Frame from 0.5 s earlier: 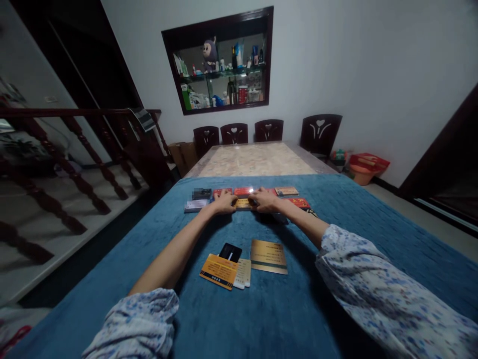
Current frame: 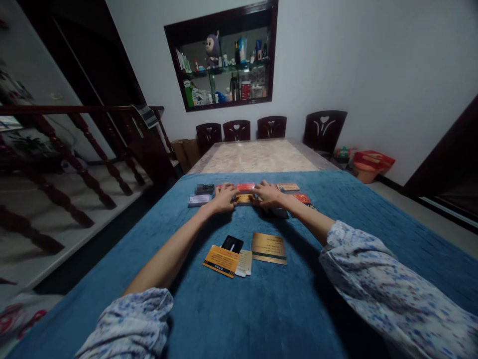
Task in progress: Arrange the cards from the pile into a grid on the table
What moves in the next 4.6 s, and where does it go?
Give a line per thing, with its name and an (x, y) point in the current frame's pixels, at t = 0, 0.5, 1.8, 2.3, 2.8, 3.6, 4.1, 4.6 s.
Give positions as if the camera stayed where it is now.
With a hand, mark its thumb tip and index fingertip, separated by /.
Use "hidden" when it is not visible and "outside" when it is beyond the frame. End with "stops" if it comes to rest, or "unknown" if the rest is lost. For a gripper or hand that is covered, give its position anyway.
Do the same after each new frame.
orange card: (222, 261) (222, 261) (219, 259) (221, 253) (222, 243) (224, 238) (226, 235) (227, 233)
left hand: (233, 205)/(241, 196) (219, 219)/(226, 211) (211, 270)/(218, 252) (212, 261)/(214, 257) (210, 243)/(212, 248) (210, 243)/(216, 233) (211, 246)/(219, 229) (214, 245)/(220, 225)
right hand: (256, 203)/(251, 196) (248, 214)/(243, 211) (229, 280)/(230, 260) (232, 262)/(235, 262) (236, 241)/(236, 247) (239, 240)/(226, 229) (241, 237)/(229, 224) (239, 238)/(230, 223)

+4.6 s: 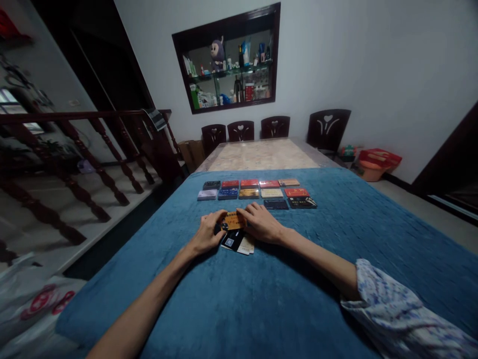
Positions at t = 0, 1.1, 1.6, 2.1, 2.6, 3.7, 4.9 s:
orange card: (233, 221) (252, 212) (270, 200) (280, 191) (288, 181) stops
left hand: (222, 231)/(227, 214) (240, 221)/(246, 209) (259, 209)/(263, 201) (269, 200)/(271, 194) (277, 187)/(278, 184) (281, 185)/(281, 184) (271, 191)/(273, 189)
right hand: (244, 225)/(236, 212) (264, 218)/(257, 210) (283, 207)/(278, 203) (292, 198)/(286, 194) (299, 186)/(293, 183) (297, 182)/(293, 182) (292, 190)/(291, 189)

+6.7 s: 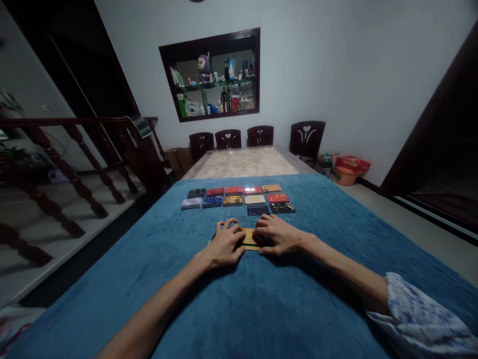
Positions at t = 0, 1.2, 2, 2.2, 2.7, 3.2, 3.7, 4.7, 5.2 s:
gold card: (249, 238) (253, 236) (252, 233) (251, 229) (250, 227) (249, 226) (247, 222) (235, 208) (233, 200)
left hand: (244, 249)/(246, 244) (244, 243)/(248, 244) (239, 236)/(248, 236) (237, 233)/(246, 230) (233, 232)/(245, 223) (234, 230)/(244, 222) (238, 231)/(243, 216) (226, 218)/(235, 206) (224, 207)/(230, 201)
right hand: (259, 254)/(259, 243) (263, 246)/(261, 243) (263, 235)/(261, 239) (261, 229)/(259, 233) (261, 225)/(252, 220) (261, 226)/(249, 218) (257, 229)/(250, 214) (246, 216)/(244, 208) (242, 206)/(240, 200)

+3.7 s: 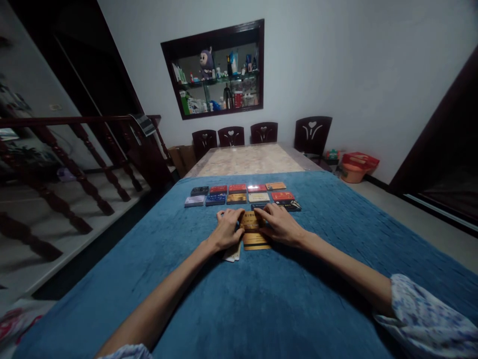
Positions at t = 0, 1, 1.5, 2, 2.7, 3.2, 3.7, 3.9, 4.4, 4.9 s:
gold card: (251, 220) (238, 206) (236, 198) stops
left hand: (241, 229)/(246, 214) (229, 216)/(238, 204) (227, 205)/(234, 199) (229, 203)/(233, 199) (228, 205)/(233, 199) (220, 214)/(225, 206) (219, 237)/(220, 229) (226, 248)/(221, 237) (223, 252)/(218, 246) (216, 247)/(214, 252)
right hand: (262, 227)/(254, 212) (250, 214)/(247, 206) (246, 204)/(243, 197) (244, 203)/(244, 199) (244, 203)/(244, 200) (244, 206)/(239, 202) (236, 223)/(229, 221) (234, 232)/(224, 229) (233, 242)/(222, 237) (231, 243)/(221, 236)

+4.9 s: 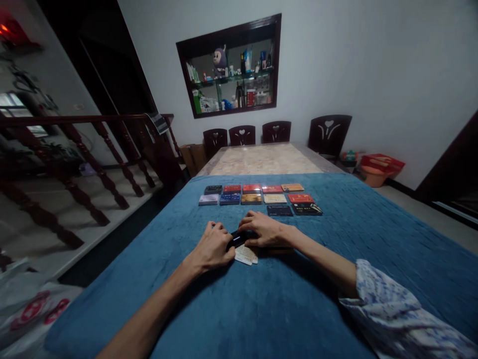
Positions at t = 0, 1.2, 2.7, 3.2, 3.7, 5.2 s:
black card: (240, 237) (231, 229) (231, 225) (232, 225) (236, 222) (277, 208)
left hand: (232, 247)/(230, 252) (218, 230)/(227, 226) (221, 236)/(224, 219) (221, 234)/(225, 218) (223, 230)/(229, 215) (269, 215)/(270, 207)
right hand: (247, 244)/(237, 236) (246, 226)/(237, 220) (246, 231)/(237, 216) (247, 230)/(238, 215) (248, 228)/(242, 213) (290, 215)/(284, 207)

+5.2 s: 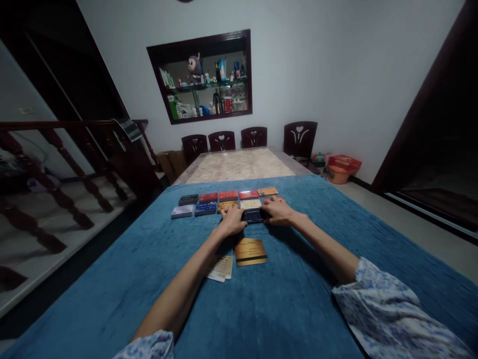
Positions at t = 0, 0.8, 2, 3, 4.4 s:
cream card: (220, 267) (220, 267) (220, 267) (213, 267) (211, 257)
left hand: (245, 224)/(246, 215) (246, 224)/(247, 212) (232, 229)/(237, 230) (199, 278)/(209, 270) (197, 261)/(201, 265)
right hand: (266, 222)/(260, 213) (266, 222)/(260, 213) (254, 220)/(250, 221) (222, 286)/(226, 265) (224, 260)/(223, 262)

